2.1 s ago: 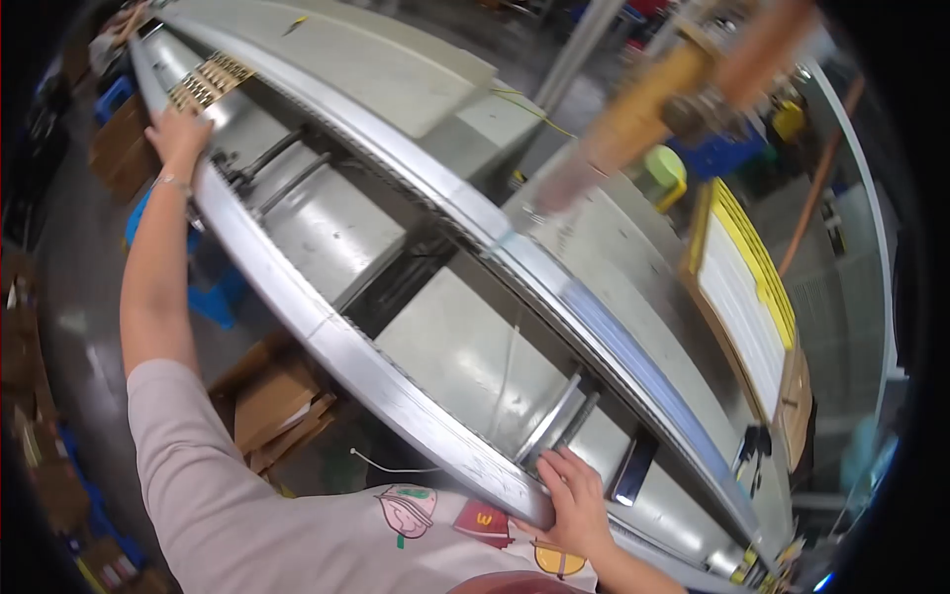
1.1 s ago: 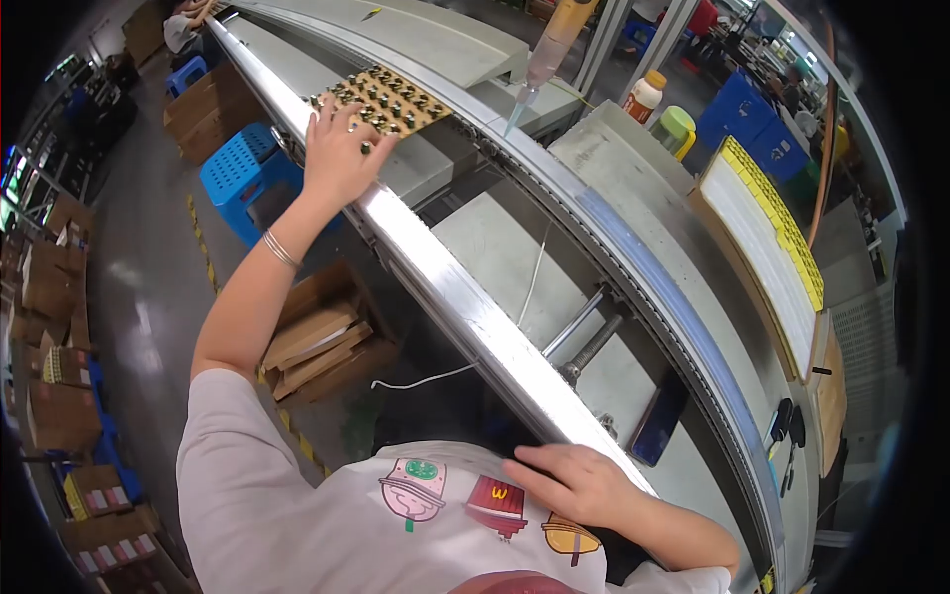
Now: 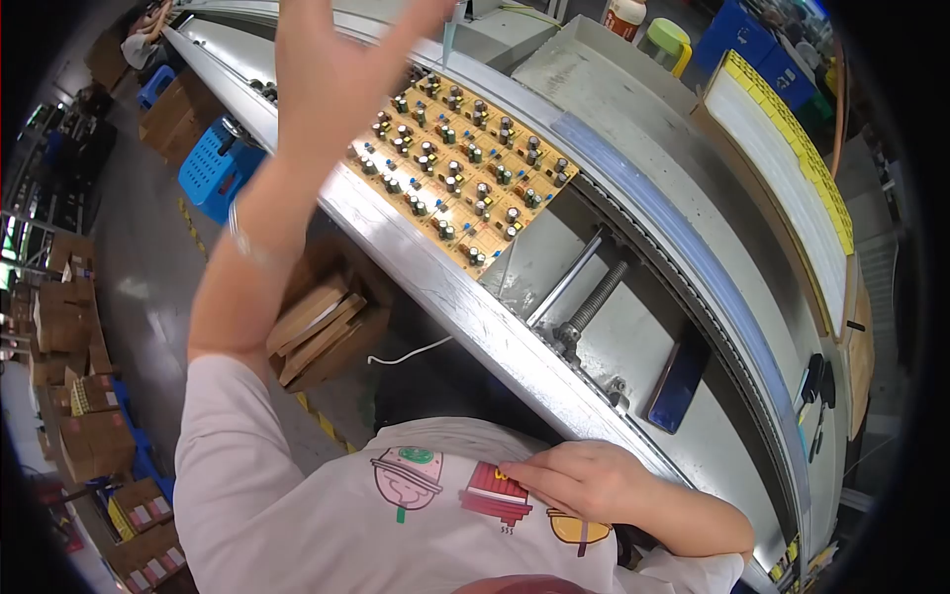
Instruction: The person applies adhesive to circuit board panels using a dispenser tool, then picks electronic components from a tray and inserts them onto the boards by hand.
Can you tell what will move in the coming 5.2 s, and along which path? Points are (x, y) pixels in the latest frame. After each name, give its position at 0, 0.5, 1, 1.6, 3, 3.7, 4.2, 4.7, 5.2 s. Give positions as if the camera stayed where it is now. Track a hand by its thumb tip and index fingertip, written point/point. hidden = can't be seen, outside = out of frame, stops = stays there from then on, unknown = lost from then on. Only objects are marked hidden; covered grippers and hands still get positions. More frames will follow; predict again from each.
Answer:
adhesive dispenser tool: (451, 18) (541, 38) (587, 115) (565, 145) (596, 119) (582, 112) (567, 131) (554, 124) (528, 116)
left hand: outside outside (649, 55)/(632, 72) (667, 75)/(644, 91) (668, 63)/(653, 74) (642, 50)/(625, 64) (674, 65)/(648, 74) (639, 83)/(618, 97) (597, 85)/(575, 95)
right hand: (531, 491)/(504, 473) (542, 489)/(510, 470) (554, 495)/(511, 466) (550, 491)/(510, 470) (549, 487)/(511, 470) (550, 489)/(512, 470) (548, 488)/(512, 469) stops

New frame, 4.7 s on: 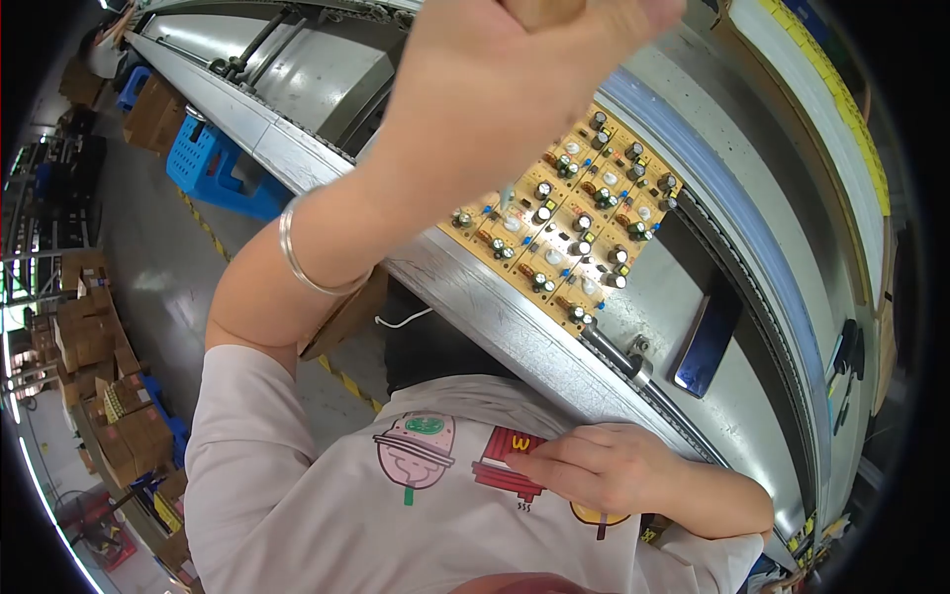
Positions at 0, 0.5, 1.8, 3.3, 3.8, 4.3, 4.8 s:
adhesive dispenser tool: (534, 37) (495, 29) outside (503, 37) (576, 2) outside outside
right hand: (556, 478)/(516, 459) (552, 477)/(511, 457) (558, 475)/(516, 461) (555, 474)/(515, 454) (555, 472)/(513, 454) (523, 419)/(495, 401) (548, 405)/(525, 369)

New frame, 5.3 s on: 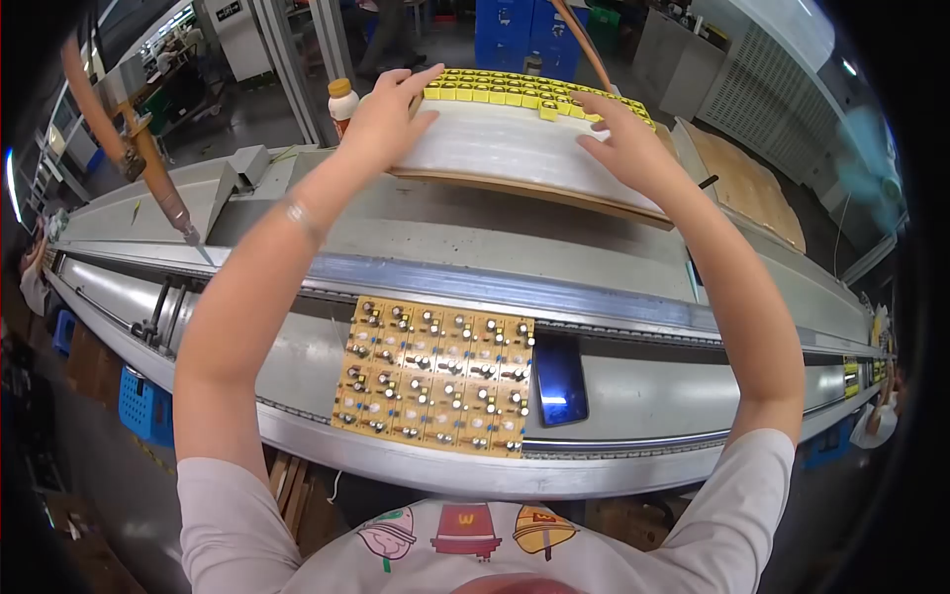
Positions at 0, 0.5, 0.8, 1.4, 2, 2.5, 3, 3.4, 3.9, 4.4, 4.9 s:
yellow transformer: (432, 91) (425, 88) (421, 82) (486, 330) (498, 345) (513, 351) (498, 347) (502, 349) (507, 353) (493, 360) (499, 355)
yellow transformer: (548, 110) (543, 105) (540, 110) (528, 337) (529, 348) (542, 353) (525, 351) (528, 353) (534, 356) (519, 365) (528, 361)
left hand: (430, 116)/(432, 67) (420, 89)/(418, 87) (425, 87)/(420, 80) (478, 341)/(491, 311) (485, 351)/(490, 335) (496, 357)/(507, 343) (481, 353)/(491, 339) (487, 352)/(498, 342) (491, 358)/(502, 347) stops
right hand: (580, 136)/(572, 96) (547, 114)/(551, 104) (539, 117)/(549, 103) (538, 356)/(535, 330) (538, 362)/(531, 336) (552, 365)/(544, 347) (537, 361)/(527, 343) (538, 362)/(528, 343) (541, 366)/(534, 346) (519, 384)/(515, 370) (528, 369)/(528, 361)

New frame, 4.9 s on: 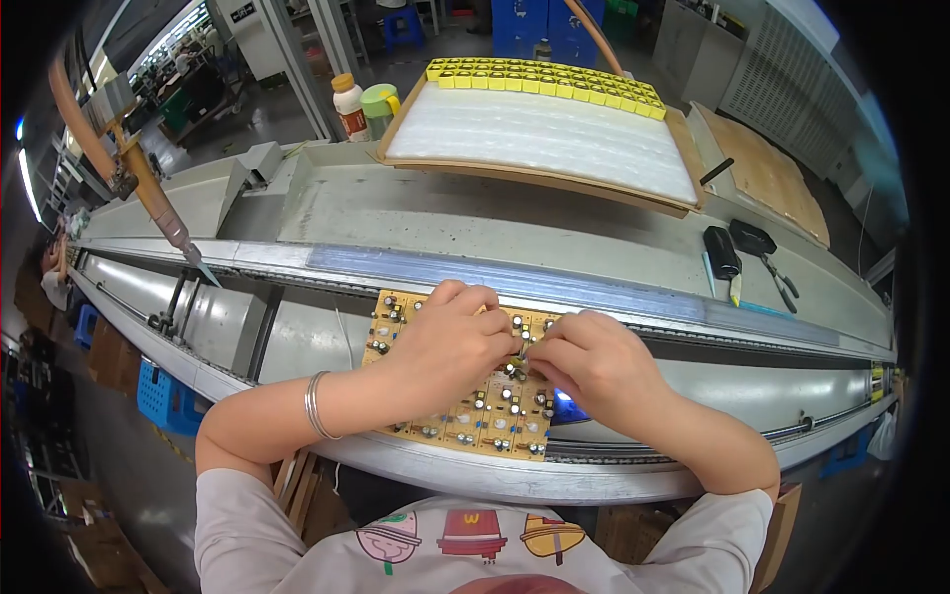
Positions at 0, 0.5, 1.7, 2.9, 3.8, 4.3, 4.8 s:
yellow transformer: (433, 74) (433, 74) (459, 213) (506, 415) (521, 423) (503, 424) (498, 423)
yellow transformer: (658, 111) (658, 111) (595, 272) (537, 420) (554, 428) (535, 429) (530, 428)
left hand: (496, 359)/(511, 346) (454, 107)/(456, 69) (450, 233)/(453, 195) (493, 425)/(502, 413) (515, 434)/(518, 424) (500, 432)/(499, 422) (486, 432)/(498, 422)
right hand: (540, 370)/(539, 361) (658, 121)/(655, 98) (606, 280)/(608, 246) (544, 437)/(540, 412) (558, 442)/(552, 424) (535, 437)/(529, 422) (534, 439)/(525, 422)

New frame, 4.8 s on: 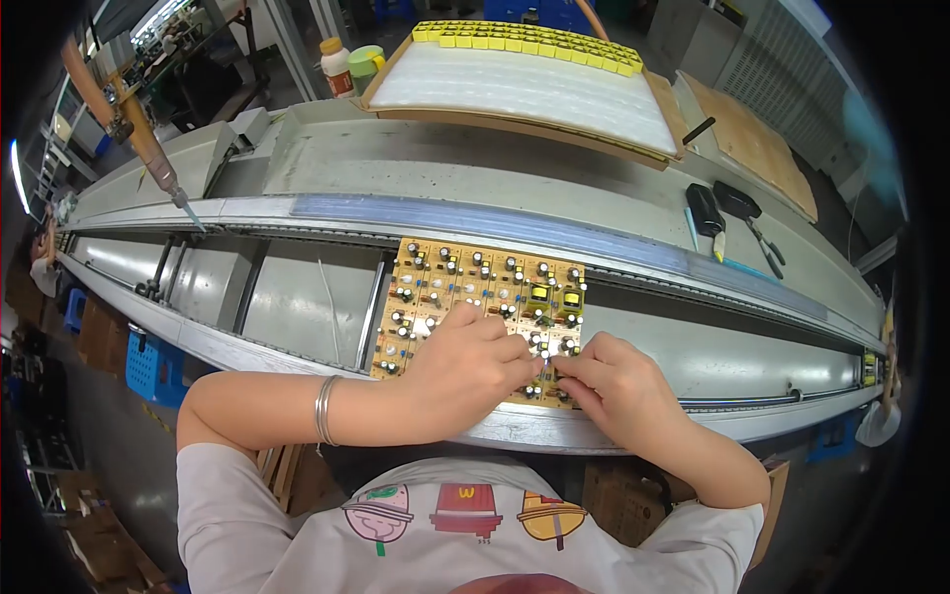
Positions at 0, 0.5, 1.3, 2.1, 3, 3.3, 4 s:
yellow transformer: hidden (425, 27) (425, 27) (438, 38) (477, 209) (478, 265) (491, 283)
yellow transformer: hidden (633, 66) (633, 66) (630, 67) (533, 245) (512, 278) (524, 287)
left hand: (516, 381)/(528, 370) (508, 379)/(522, 366) (504, 363)/(512, 352) (436, 53)/(438, 40) (474, 218)/(483, 187) (474, 281)/(483, 258) (487, 291)/(487, 278)
right hand: (566, 387)/(557, 368) (559, 384)/(548, 364) (580, 333)/(571, 306) (627, 80)/(627, 69) (541, 257)/(542, 224) (523, 295)/(524, 272) (528, 302)/(525, 282)

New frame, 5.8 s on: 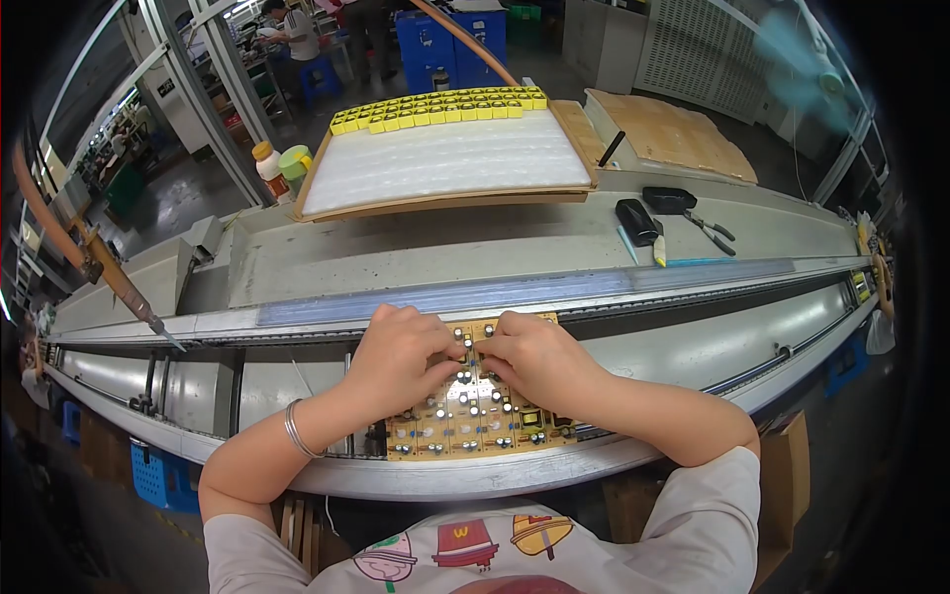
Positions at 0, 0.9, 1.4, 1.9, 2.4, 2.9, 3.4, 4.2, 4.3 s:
yellow transformer: (377, 128) (377, 128) (369, 127) (395, 260) (448, 423) (467, 420) (478, 420) stops
yellow transformer: (515, 111) (515, 111) (508, 109) (512, 236) (498, 420) (500, 419) (509, 418) stops
left hand: (451, 369)/(450, 360) (388, 192)/(397, 156) (367, 131)/(359, 124) (391, 275)/(386, 234) (442, 435)/(446, 410) (458, 431)/(462, 418) (469, 433)/(474, 422) (458, 384)/(470, 372) (448, 352)/(461, 337)
right hand: (485, 368)/(479, 351) (523, 127)/(520, 106) (506, 114)/(509, 103) (516, 249)/(510, 218) (514, 428)/(504, 405) (515, 429)/(501, 413) (523, 428)/(511, 412) (513, 327)/(502, 310) (506, 289)/(494, 273)

